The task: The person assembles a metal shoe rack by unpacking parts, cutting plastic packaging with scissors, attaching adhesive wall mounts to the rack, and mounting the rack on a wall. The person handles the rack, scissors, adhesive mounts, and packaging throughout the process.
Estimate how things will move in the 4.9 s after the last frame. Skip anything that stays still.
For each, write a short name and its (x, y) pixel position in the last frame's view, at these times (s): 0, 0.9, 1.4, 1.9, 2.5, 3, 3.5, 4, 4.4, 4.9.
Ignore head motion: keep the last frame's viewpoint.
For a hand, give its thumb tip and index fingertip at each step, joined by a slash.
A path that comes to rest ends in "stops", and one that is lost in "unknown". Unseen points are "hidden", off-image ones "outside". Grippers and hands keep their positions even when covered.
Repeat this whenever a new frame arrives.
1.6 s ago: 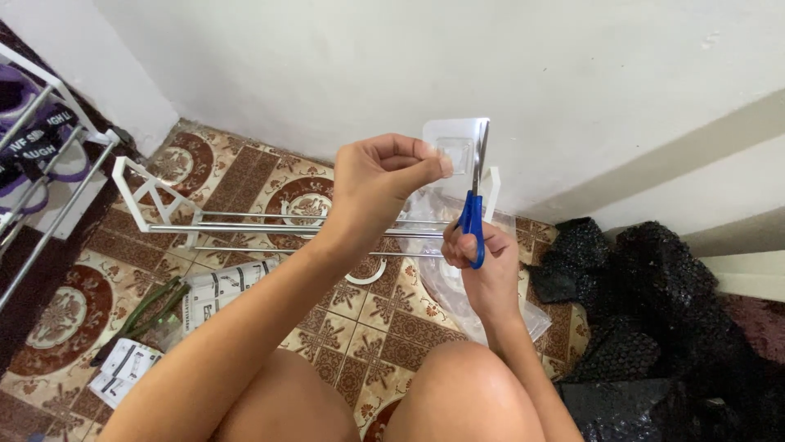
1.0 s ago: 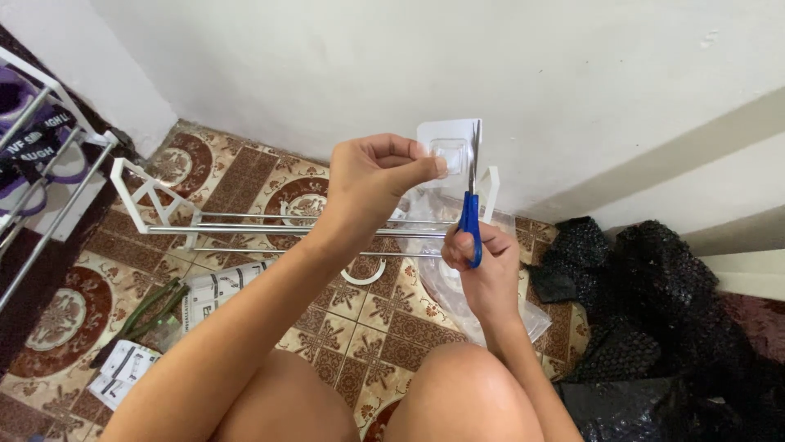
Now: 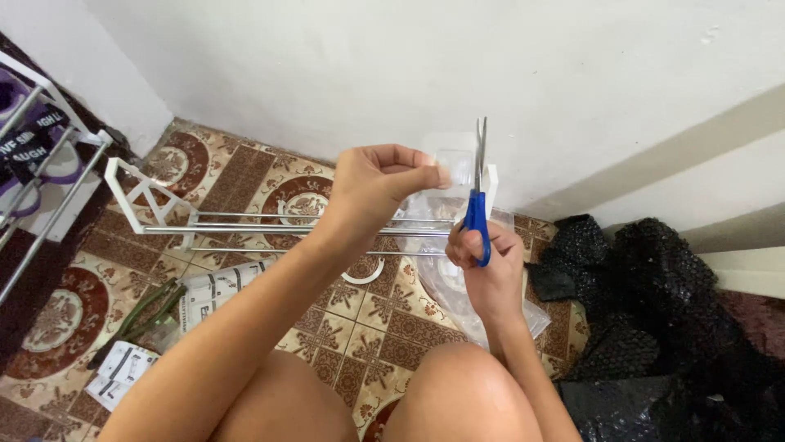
blue-handled scissors: (477, 194) (554, 244) (496, 310) (501, 285) hidden hidden hidden hidden hidden hidden
clear square adhesive mount: (451, 166) (437, 171) (429, 169) (448, 187) (329, 203) (205, 271) (238, 253) (224, 204) (222, 171) (194, 94)
clear square adhesive mount: hidden hidden hidden hidden hidden hidden hidden (198, 324) (194, 278) (204, 202)
left hand: (436, 172)/(432, 168) (421, 173)/(422, 178) (388, 138)/(414, 169) (390, 146)/(428, 186) (199, 175)/(241, 174) (126, 357)/(129, 355) (229, 325)/(175, 342) (195, 340)/(197, 334) (208, 288)/(206, 271) (185, 221)/(190, 204)
right hand: (474, 238)/(466, 257) (533, 248)/(529, 251) (504, 329)/(511, 329) (461, 212)/(473, 176) (342, 223)/(345, 201) (230, 295)/(213, 272) (256, 278)/(255, 259) (241, 241)/(237, 208) (242, 231)/(240, 176) (221, 190)/(215, 103)

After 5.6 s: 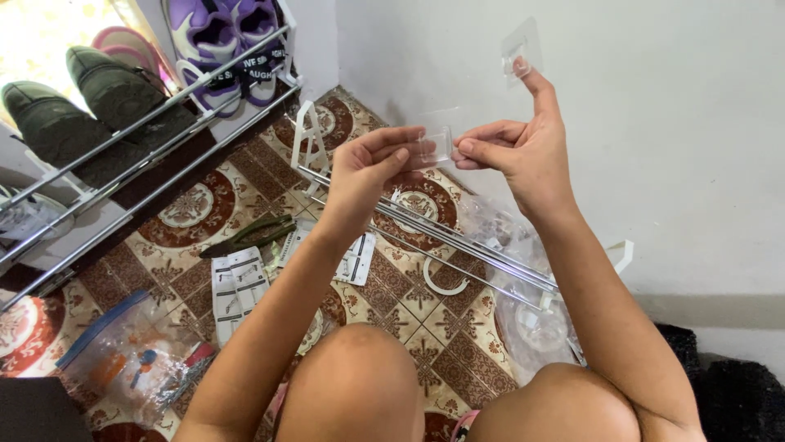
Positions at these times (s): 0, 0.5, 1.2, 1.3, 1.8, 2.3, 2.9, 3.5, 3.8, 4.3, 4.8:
clear square adhesive mount: (519, 53) (613, 26) (634, 33) (628, 34) (605, 42) (615, 35) (610, 38) (612, 39) (614, 40) (585, 51) (563, 65)
clear square adhesive mount: (434, 142) (481, 116) (517, 122) (517, 120) (521, 119) (523, 120) (524, 120) (518, 118) (512, 115) (504, 118) (477, 109)
left hand: (405, 148)/(419, 129) (472, 112)/(480, 99) (535, 150)/(533, 78) (531, 149)/(531, 78) (532, 157)/(534, 95) (534, 158)/(538, 94) (535, 157)/(538, 96) (527, 154)/(530, 92) (527, 146)/(509, 65) (532, 144)/(506, 75) (484, 120)/(469, 76)
right hand: (465, 141)/(515, 66) (511, 122)/(597, 44) (550, 106)/(639, 39) (549, 109)/(621, 42) (549, 116)/(593, 51) (553, 114)/(603, 48) (553, 114)/(600, 49) (549, 113)/(602, 48) (548, 113)/(600, 52) (533, 121)/(573, 66) (514, 123)/(557, 79)

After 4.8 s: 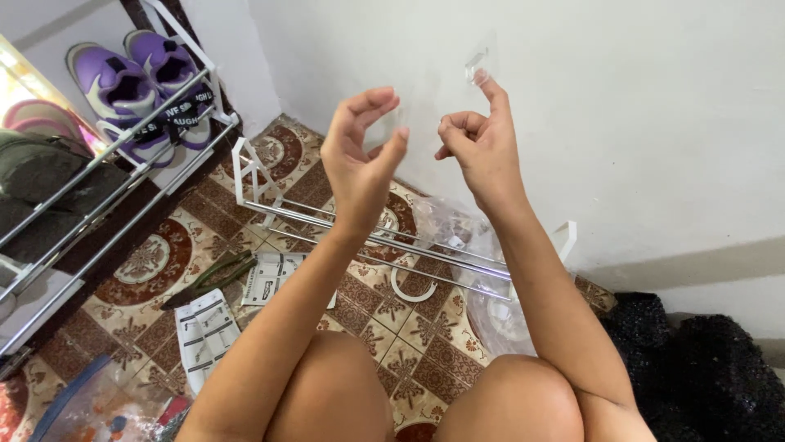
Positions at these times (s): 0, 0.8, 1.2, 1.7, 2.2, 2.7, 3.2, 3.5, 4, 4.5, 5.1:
blue-handled scissors: hidden (571, 350) (571, 350) (571, 350) (571, 350) (571, 350) (571, 350) (582, 367) (598, 374) (597, 374) (640, 276)
clear square adhesive mount: (478, 63) (551, 179) (582, 228) (628, 260) (664, 303) (674, 341) (607, 346) (596, 342) (620, 348) (617, 347) (686, 270)
clear square adhesive mount: (399, 120) (427, 154) (470, 196) (520, 243) (564, 286) (542, 276) (539, 276) (545, 274) (545, 273) (554, 272) (525, 191)
left hand: (407, 130)/(383, 89) (445, 164)/(401, 98) (496, 249)/(557, 205) (544, 276)/(621, 274) (564, 302)/(541, 258) (540, 283)/(534, 288) (533, 285)/(524, 286) (536, 282)/(524, 283) (538, 279)/(529, 281) (547, 285)/(547, 275) (567, 266)/(514, 193)
right hand: (443, 125)/(478, 75) (413, 289)/(412, 229) (536, 260)/(578, 234) (573, 298)/(627, 266) (587, 309)/(649, 302) (602, 347)/(670, 347) (571, 388)/(614, 351) (571, 393)/(604, 348) (584, 393)/(631, 358) (588, 397)/(635, 359) (601, 307)/(677, 272)

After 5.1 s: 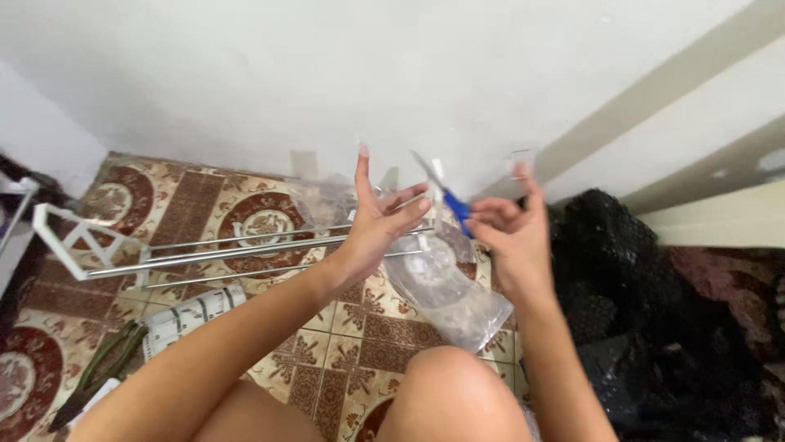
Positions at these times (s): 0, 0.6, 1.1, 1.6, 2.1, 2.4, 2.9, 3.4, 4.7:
blue-handled scissors: (448, 196) (360, 204) (404, 182) (413, 180) (375, 189) stops
clear square adhesive mount: (520, 163) (452, 145) (495, 161) (516, 169) (486, 173) (474, 173) (474, 172) (471, 173) (475, 178)
clear square adhesive mount: (363, 150) (325, 128) (374, 128) (390, 129) (391, 137) (388, 144) stops
left hand: (423, 204)/(360, 155) (392, 184)/(331, 136) (359, 137)/(367, 139) (375, 148)/(382, 150) (383, 144)/(387, 152) (383, 144)/(377, 157) (387, 153)/(379, 160) stops
right hand: (471, 226)/(517, 168) (401, 225)/(457, 154) (455, 224)/(494, 163) (474, 226)/(514, 172) (454, 243)/(487, 172) (444, 246)/(473, 172) (439, 245)/(472, 170) (438, 244)/(471, 173) (438, 241)/(471, 179)

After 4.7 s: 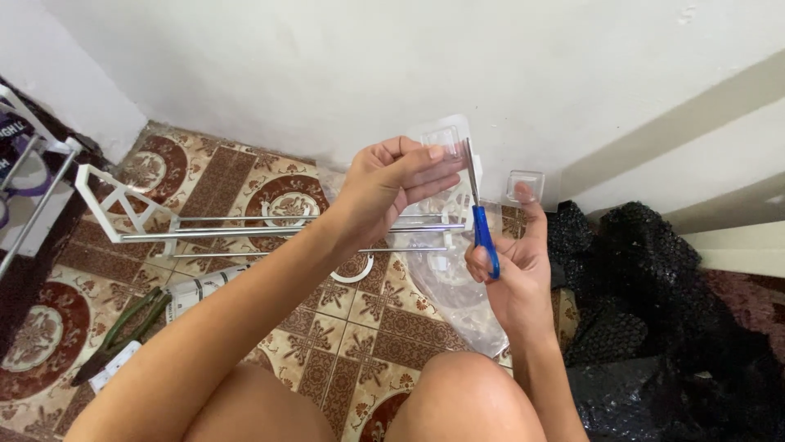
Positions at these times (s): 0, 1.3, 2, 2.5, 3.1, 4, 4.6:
clear square adhesive mount: (525, 187) (532, 188) (504, 189) (505, 190) (511, 190) (515, 200) (509, 202)
clear square adhesive mount: (443, 144) (442, 149) (448, 134) (449, 143) (463, 159) (455, 160) (452, 162)
left hand: (435, 150)/(423, 158) (431, 148)/(435, 153) (439, 139)/(436, 147) (441, 145)/(437, 156) (455, 163)/(446, 171) (450, 163)/(438, 170) (447, 160)/(434, 171)
right hand: (479, 249)/(518, 187) (472, 255)/(525, 188) (491, 259)/(492, 191) (495, 258)/(492, 190) (494, 256)/(501, 194) (482, 249)/(506, 201) (482, 250)/(501, 203)

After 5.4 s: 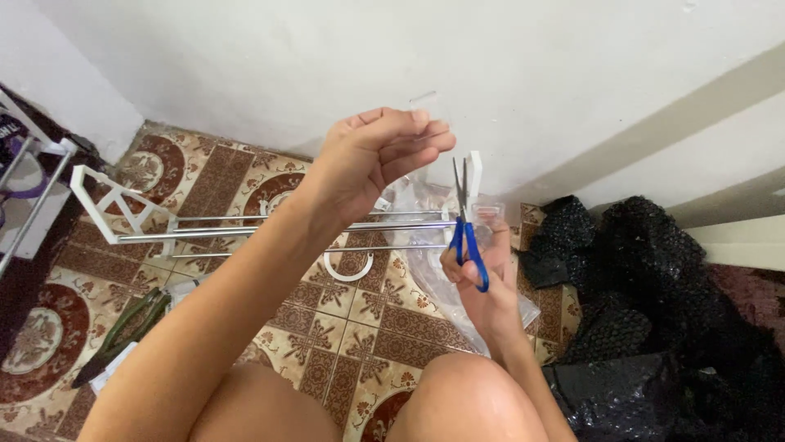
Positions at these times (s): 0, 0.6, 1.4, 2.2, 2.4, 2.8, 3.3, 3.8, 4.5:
blue-handled scissors: (464, 222) (478, 216) (480, 214) (487, 207) (485, 206) (505, 200) (505, 276) hidden hidden
clear square adhesive mount: (488, 214) (495, 209) (497, 207) (510, 206) (512, 206) (524, 205) (534, 260) (553, 220) (430, 78)
clear square adhesive mount: (426, 107) (448, 145) (458, 163) (462, 182) (462, 181) (456, 182) (443, 170) (420, 151) (355, 112)
left hand: (422, 121)/(426, 128) (441, 147)/(433, 158) (450, 162)/(443, 172) (461, 184)/(448, 190) (459, 184)/(446, 190) (445, 180)/(444, 188) (385, 116)/(430, 174) (352, 115)/(407, 162) (270, 107)/(341, 130)
right hand: (466, 266)/(482, 215) (484, 261)/(481, 215) (492, 258)/(480, 219) (488, 246)/(495, 207) (488, 245)/(498, 209) (497, 234)/(511, 211) (496, 290)/(542, 267) (507, 252)/(564, 222) (380, 135)/(430, 93)

